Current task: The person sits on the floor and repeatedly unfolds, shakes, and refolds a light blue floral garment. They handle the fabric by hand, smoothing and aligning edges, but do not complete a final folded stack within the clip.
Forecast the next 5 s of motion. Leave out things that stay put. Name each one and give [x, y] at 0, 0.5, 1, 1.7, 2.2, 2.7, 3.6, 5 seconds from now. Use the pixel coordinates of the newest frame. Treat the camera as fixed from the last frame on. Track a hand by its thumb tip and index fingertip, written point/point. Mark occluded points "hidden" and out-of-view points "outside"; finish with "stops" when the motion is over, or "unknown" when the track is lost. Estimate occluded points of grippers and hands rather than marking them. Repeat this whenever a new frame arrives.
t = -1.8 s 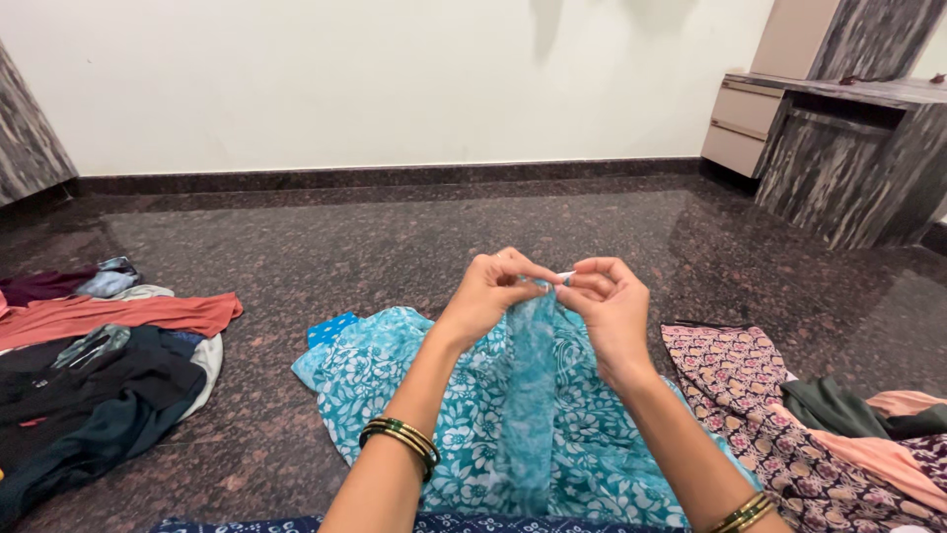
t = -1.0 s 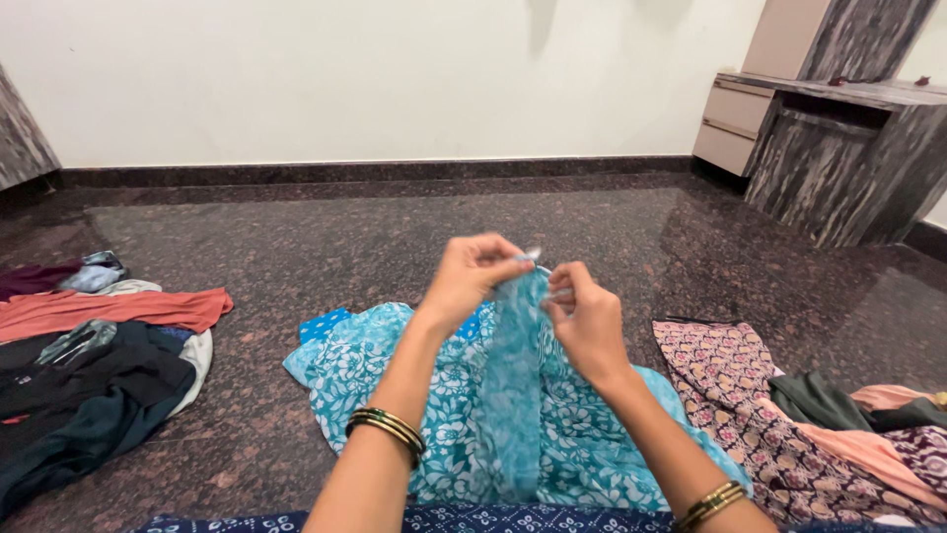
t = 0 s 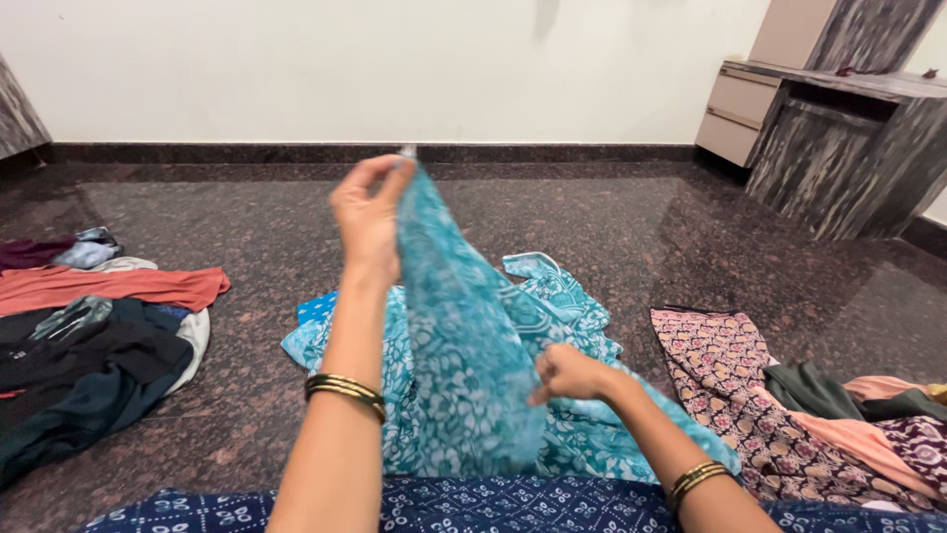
light blue floral garment: [481, 363] [530, 296] [495, 358] [490, 347] [453, 290] [500, 241] [467, 276] [448, 270]
left hand: [409, 166]/[404, 164] [253, 174]/[248, 176] [414, 182]/[410, 177] [459, 156]/[456, 152] [200, 145]/[197, 145] [225, 138]/[218, 137] [406, 178]/[402, 176] [220, 140]/[211, 139]
right hand: [536, 404]/[560, 392] [746, 194]/[743, 185] [567, 324]/[561, 304] [522, 319]/[534, 312] [615, 253]/[614, 259] [660, 168]/[668, 169] [466, 276]/[479, 262] [538, 255]/[542, 248]

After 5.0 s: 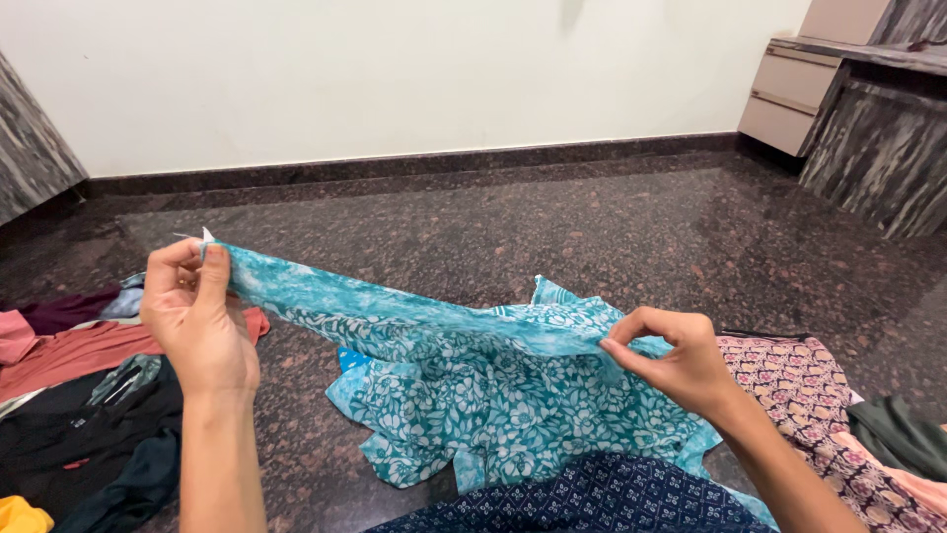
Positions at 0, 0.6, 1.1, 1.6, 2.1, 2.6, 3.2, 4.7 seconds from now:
light blue floral garment: [503, 385] [509, 375] [524, 389] [464, 354] [576, 259] [554, 367] [571, 395] [560, 389]
left hand: [217, 248]/[207, 249] [272, 219]/[274, 225] [540, 319]/[540, 316] [216, 177]/[215, 181] [190, 273]/[189, 274] [343, 319]/[347, 317] [397, 328]/[399, 321] [393, 297]/[393, 294]
right hand: [609, 345]/[612, 335] [551, 312]/[551, 314] [555, 317]/[548, 317] [636, 361]/[643, 359] [877, 1]/[845, 38] [700, 427]/[690, 396] [584, 418]/[590, 398] [570, 421]/[574, 406]

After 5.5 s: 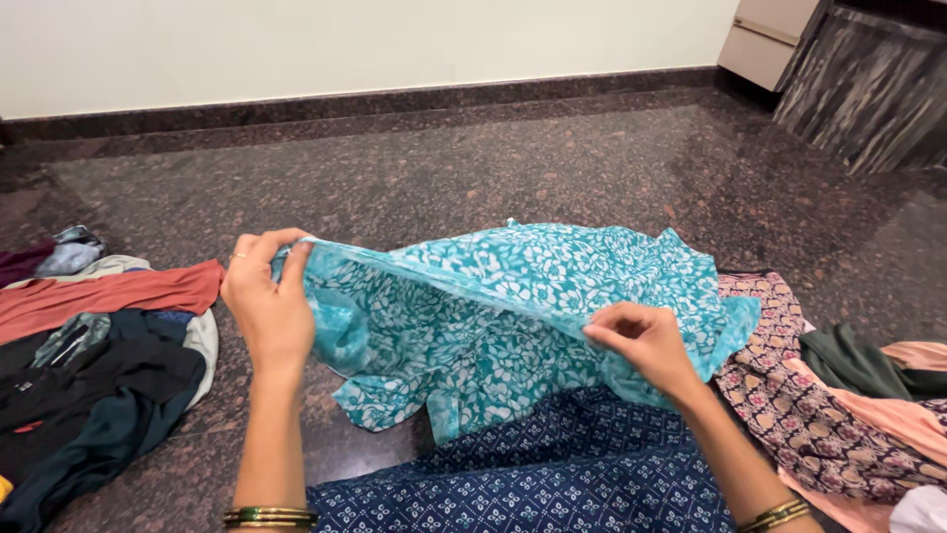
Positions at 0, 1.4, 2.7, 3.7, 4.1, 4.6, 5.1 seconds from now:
left hand: [306, 244]/[301, 238] [500, 268]/[506, 259] [337, 273]/[336, 263] [331, 276]/[330, 266] [328, 269]/[325, 259] [273, 284]/[267, 272] [279, 295]/[276, 278]
right hand: [593, 334]/[592, 332] [556, 334]/[571, 327] [667, 338]/[664, 309] [537, 352]/[536, 342] [525, 381]/[531, 368] [580, 343]/[576, 336] [596, 302]/[595, 286]

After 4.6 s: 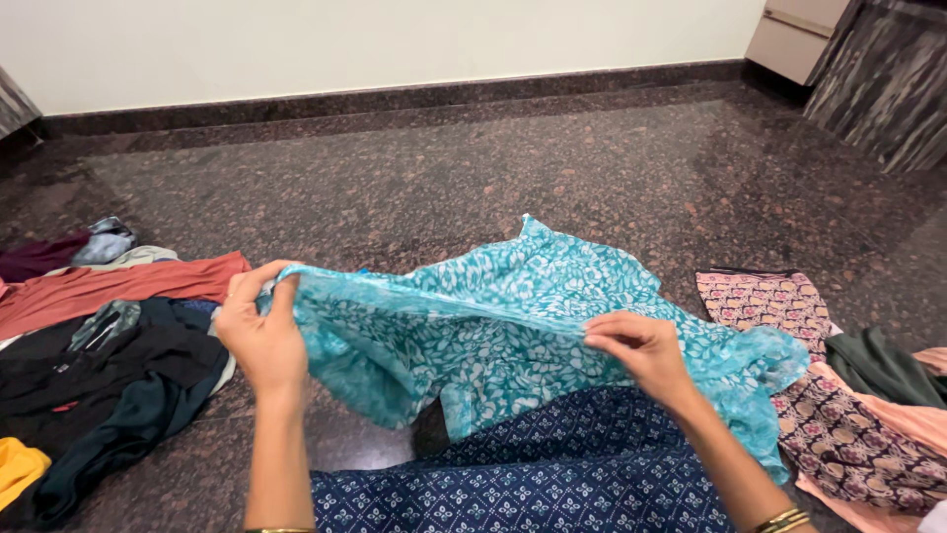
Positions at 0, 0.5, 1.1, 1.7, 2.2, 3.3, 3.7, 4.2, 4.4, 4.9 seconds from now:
light blue floral garment: [525, 329] [526, 319] [546, 330] [520, 318] [527, 293] [546, 324] [546, 329] [548, 328] [544, 325] [537, 323]
left hand: [296, 277]/[291, 265] [302, 287]/[299, 272] [515, 331]/[520, 303] [335, 232]/[340, 228] [276, 269]/[281, 268] [369, 307]/[367, 295] [374, 296]/[371, 285] [384, 270]/[378, 259] [387, 269]/[382, 257] [369, 264]/[361, 252]
right hand: [594, 342]/[591, 335] [611, 302]/[611, 285] [531, 322]/[528, 324] [677, 350]/[668, 330] [814, 129]/[791, 129] [548, 362]/[558, 341] [553, 349]/[554, 342] [538, 372]/[561, 354] [542, 346]/[555, 328] [588, 317]/[589, 309]

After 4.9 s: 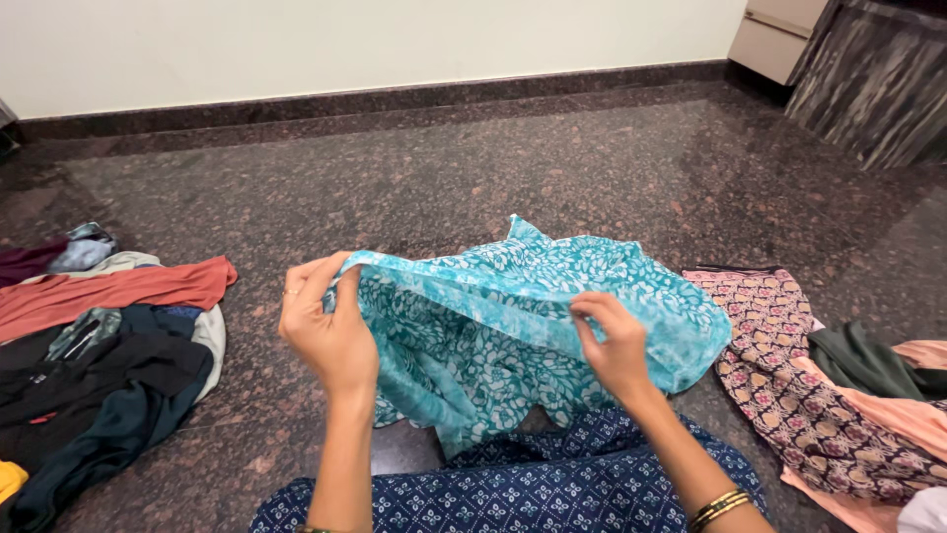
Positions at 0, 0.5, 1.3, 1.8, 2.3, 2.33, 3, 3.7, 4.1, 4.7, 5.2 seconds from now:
light blue floral garment: [525, 323] [529, 318] [499, 329] [503, 326] [506, 330] [506, 329] [497, 337] [519, 340] [472, 330] [566, 276] [542, 323]
left hand: [355, 266]/[347, 254] [364, 258]/[355, 249] [327, 260]/[318, 252] [314, 270]/[305, 260] [314, 290]/[307, 278] [313, 291]/[307, 279] [301, 291]/[294, 277] [516, 309]/[527, 309] [200, 274]/[209, 267] [244, 305]/[241, 297] [367, 298]/[365, 282]
right hand: [576, 316]/[577, 308] [501, 345]/[527, 327] [591, 307]/[588, 293] [587, 329]/[584, 319] [597, 319]/[599, 316] [598, 318]/[601, 316] [610, 307]/[614, 318] [534, 325]/[533, 312] [647, 318]/[659, 315] [847, 140]/[835, 134] [568, 325]/[576, 298]

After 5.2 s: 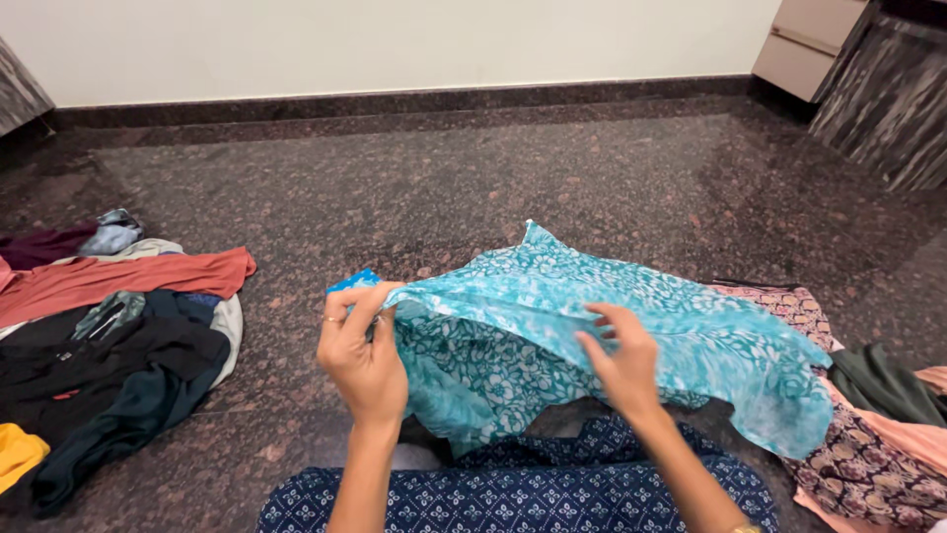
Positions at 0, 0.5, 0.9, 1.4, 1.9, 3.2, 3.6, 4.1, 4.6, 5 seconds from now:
light blue floral garment: [562, 333] [555, 331] [552, 341] [555, 346] [561, 344] [531, 340] [530, 342] [535, 347] [544, 332] [499, 346]
left hand: [393, 301]/[392, 285] [382, 311]/[380, 294] [365, 306]/[358, 289] [357, 289]/[349, 275] [368, 276]/[361, 260] [310, 291]/[301, 276] [297, 302]/[290, 286] [375, 277]/[377, 256] [392, 257]/[401, 252] [192, 293]/[198, 288]
right hand: [586, 336]/[595, 309] [544, 327]/[545, 311] [608, 303]/[605, 296] [643, 325]/[639, 318] [547, 382]/[555, 368] [651, 331]/[647, 321] [653, 296]/[661, 284] [561, 310]/[558, 319] [577, 400]/[581, 384] [710, 318]/[730, 314]

